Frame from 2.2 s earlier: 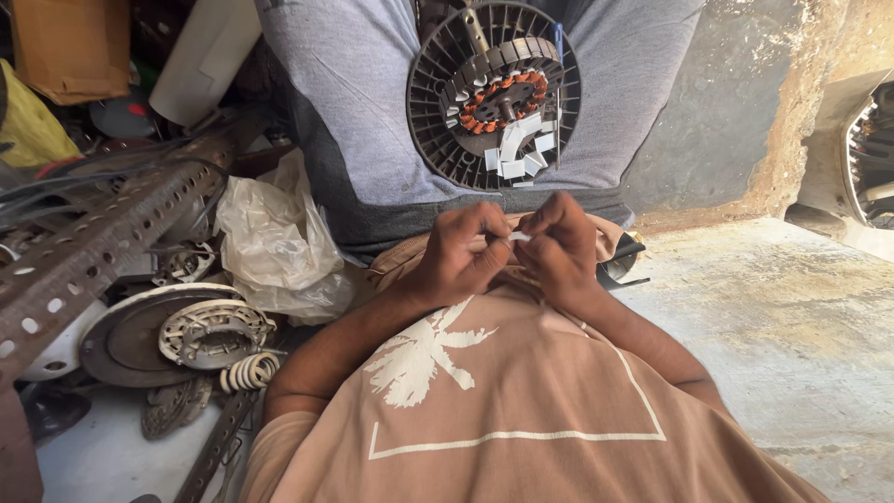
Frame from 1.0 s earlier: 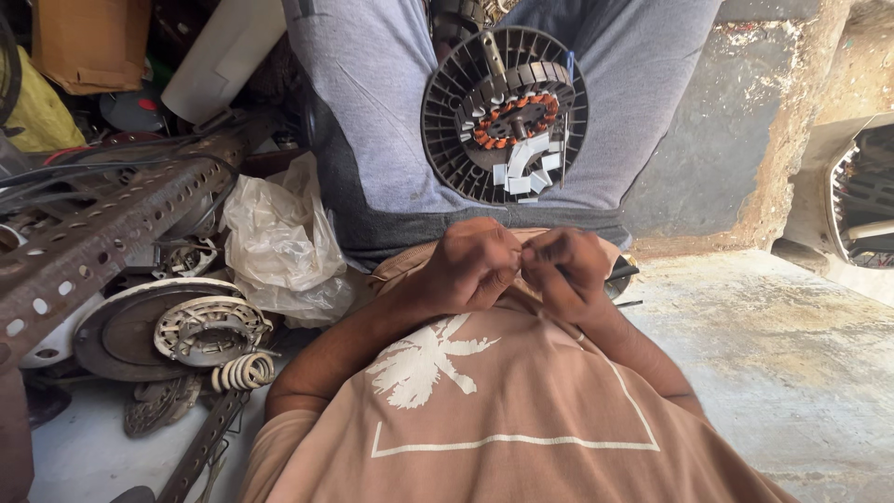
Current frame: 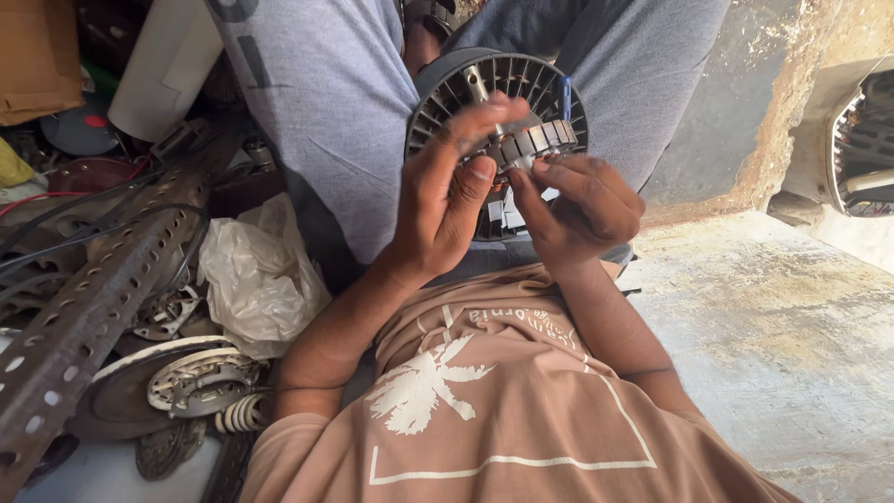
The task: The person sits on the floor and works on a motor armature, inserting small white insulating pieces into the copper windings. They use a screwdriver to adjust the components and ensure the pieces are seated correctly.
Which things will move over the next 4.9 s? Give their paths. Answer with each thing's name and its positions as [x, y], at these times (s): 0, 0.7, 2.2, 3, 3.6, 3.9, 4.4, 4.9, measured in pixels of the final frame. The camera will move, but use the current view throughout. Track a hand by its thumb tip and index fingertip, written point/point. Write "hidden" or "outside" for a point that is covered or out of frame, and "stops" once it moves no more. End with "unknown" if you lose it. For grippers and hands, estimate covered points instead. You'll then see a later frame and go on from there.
motor armature with copper windings and shaft: [517, 142] [505, 145] [489, 200] [484, 183] [479, 175] [477, 173] [489, 193] [489, 193]
left hand: [492, 158]/[505, 109] [504, 168]/[494, 112] [503, 233]/[467, 198] [497, 209]/[466, 151] [490, 179]/[449, 119] [486, 177]/[439, 120] [435, 239]/[393, 213] [502, 237]/[498, 225]
right hand: [516, 168]/[541, 167] [525, 183]/[520, 160] [511, 221]/[525, 194] [506, 202]/[520, 167] [511, 196]/[510, 137] [524, 197]/[520, 141] [500, 225]/[501, 216] [515, 223]/[515, 218]

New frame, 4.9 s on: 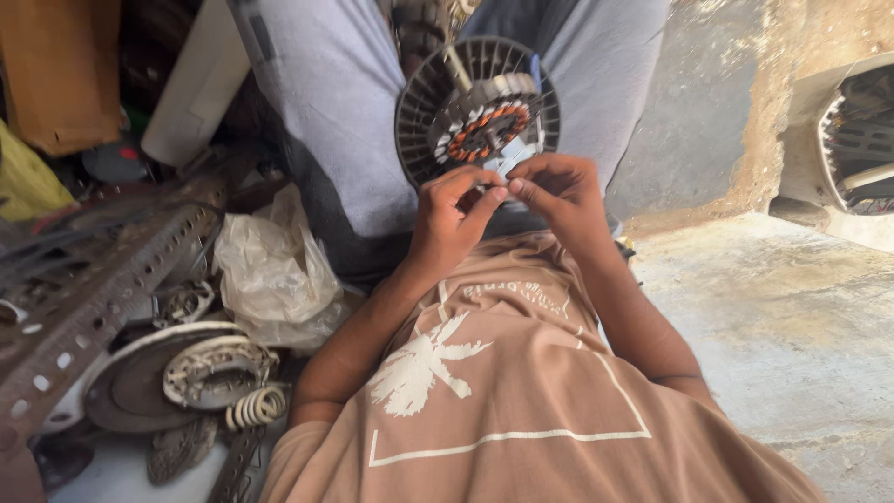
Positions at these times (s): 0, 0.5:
small white insulating piece: [504, 180] [476, 212]
left hand: [500, 193]/[496, 184] [468, 218]/[464, 203]
right hand: [513, 186]/[513, 182] [490, 230]/[482, 220]

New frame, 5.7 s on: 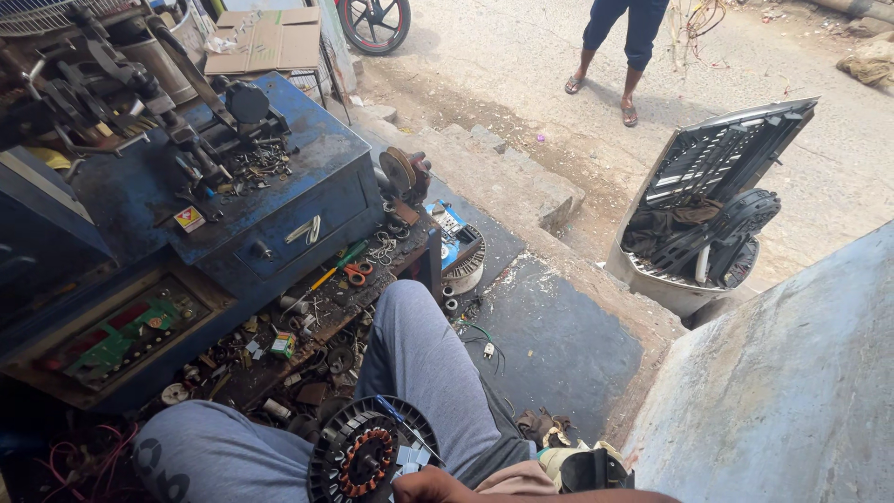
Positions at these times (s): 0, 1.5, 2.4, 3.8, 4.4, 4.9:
motor armature with copper windings and shaft: [363, 461] [399, 408] [398, 403] [381, 408] stops
left hand: [420, 484]/[415, 481] [378, 422]/[367, 405] [382, 421]/[374, 403] [404, 419]/[340, 411] [394, 425]/[339, 411] [399, 425]/[350, 409]
right hand: outside [410, 413]/[417, 404] [398, 417]/[401, 400] [396, 406]/[401, 381] [394, 412]/[401, 390] [392, 405]/[399, 387]

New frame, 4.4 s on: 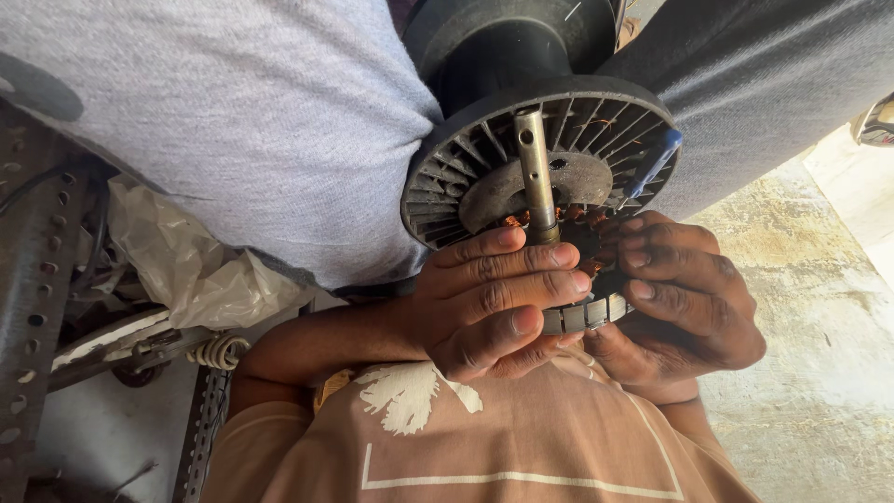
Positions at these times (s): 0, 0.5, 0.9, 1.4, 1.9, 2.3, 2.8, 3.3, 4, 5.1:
motor armature with copper windings and shaft: [556, 272] [571, 285] [566, 279] [551, 279] [599, 287] stops
small white insulating piece: hidden hidden hidden hidden hidden [591, 356] [566, 373] [563, 377] hidden [601, 414]
left hand: [567, 335]/[537, 306] [572, 340]/[553, 301] [562, 335]/[542, 303] [550, 338]/[517, 289] [455, 398]/[377, 371] [524, 359]/[534, 341] [564, 394]/[554, 378] [564, 410]/[554, 410] [554, 405]/[540, 418] [580, 410]/[568, 399]
right hand: [590, 327]/[632, 289] [604, 319]/[640, 289] [596, 318]/[631, 287] [599, 339]/[618, 297] [610, 251]/[623, 250] [595, 345]/[615, 362] [572, 371]/[573, 358] [563, 353]/[572, 343] [570, 371]/[579, 379] [613, 412]/[638, 426]

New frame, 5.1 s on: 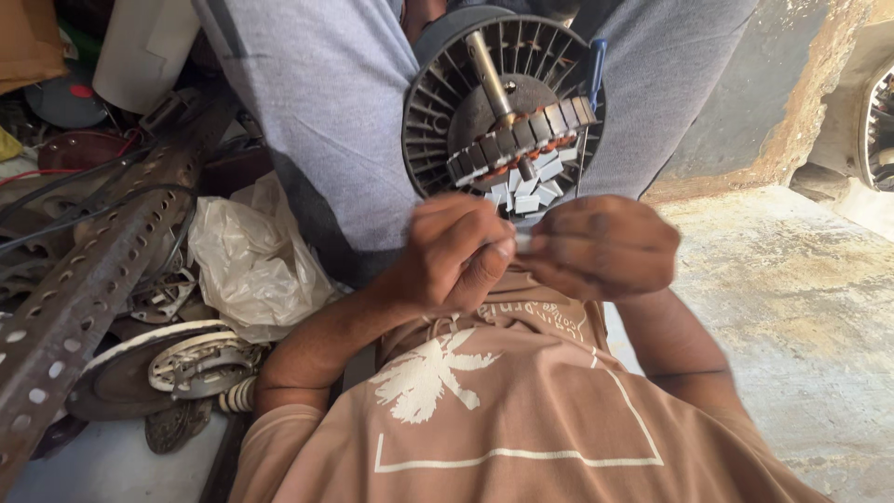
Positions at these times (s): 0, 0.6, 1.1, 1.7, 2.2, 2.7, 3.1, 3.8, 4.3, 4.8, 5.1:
motor armature with copper windings and shaft: [520, 141] [526, 125] [504, 126] [496, 141] [494, 156] [489, 153] [485, 149] [485, 146] [491, 144] [509, 168] [503, 174]
small white insulating piece: [521, 242] [543, 142] [518, 141] hidden hidden hidden hidden hidden hidden hidden hidden
small white insulating piece: hidden hidden hidden hidden hidden hidden hidden hidden hidden [544, 212] [530, 224]
left hand: [505, 243]/[496, 239] [515, 157]/[508, 71] [519, 154]/[486, 84] [508, 173]/[468, 114] [494, 173]/[452, 134] [487, 168]/[439, 117] [494, 182]/[441, 114] [504, 187]/[459, 117] [513, 166]/[450, 88] [503, 171]/[454, 116] [493, 167]/[455, 122]
right hand: [530, 239]/[545, 235] [528, 144]/[556, 142] [527, 143]/[531, 126] [512, 159]/[530, 138] [504, 175]/[535, 131] [505, 176]/[531, 134] [505, 157]/[523, 130] [507, 151]/[520, 121] [569, 177]/[571, 157] [553, 198]/[551, 189] [548, 201]/[546, 192]

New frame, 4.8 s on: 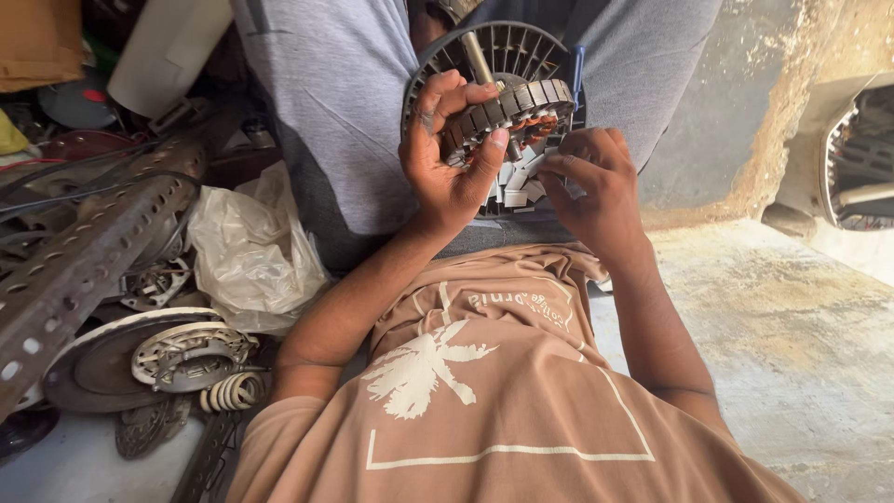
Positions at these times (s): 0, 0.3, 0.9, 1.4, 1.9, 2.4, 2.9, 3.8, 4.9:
motor armature with copper windings and shaft: [504, 117] [499, 126] [515, 135] [515, 135] [515, 135] [515, 135] [515, 135] [515, 135] [505, 112]
small white insulating piece: [535, 184] [522, 194] [494, 215] [477, 215] [468, 230] [469, 228] [482, 226] [508, 222] [518, 126]
left hand: [499, 130]/[457, 74] [489, 129]/[457, 83] [486, 228]/[482, 222] [468, 222]/[465, 213] [458, 228]/[453, 228] [463, 233]/[454, 240] [452, 226]/[444, 229] [488, 225]/[482, 225] [483, 128]/[494, 83]
right hand: [543, 173]/[541, 161] [538, 178]/[537, 166] [506, 220]/[502, 214] [494, 224]/[488, 220] [483, 245]/[487, 240] [477, 229]/[480, 234] [483, 250]/[488, 260] [519, 244]/[531, 233] [513, 130]/[531, 134]

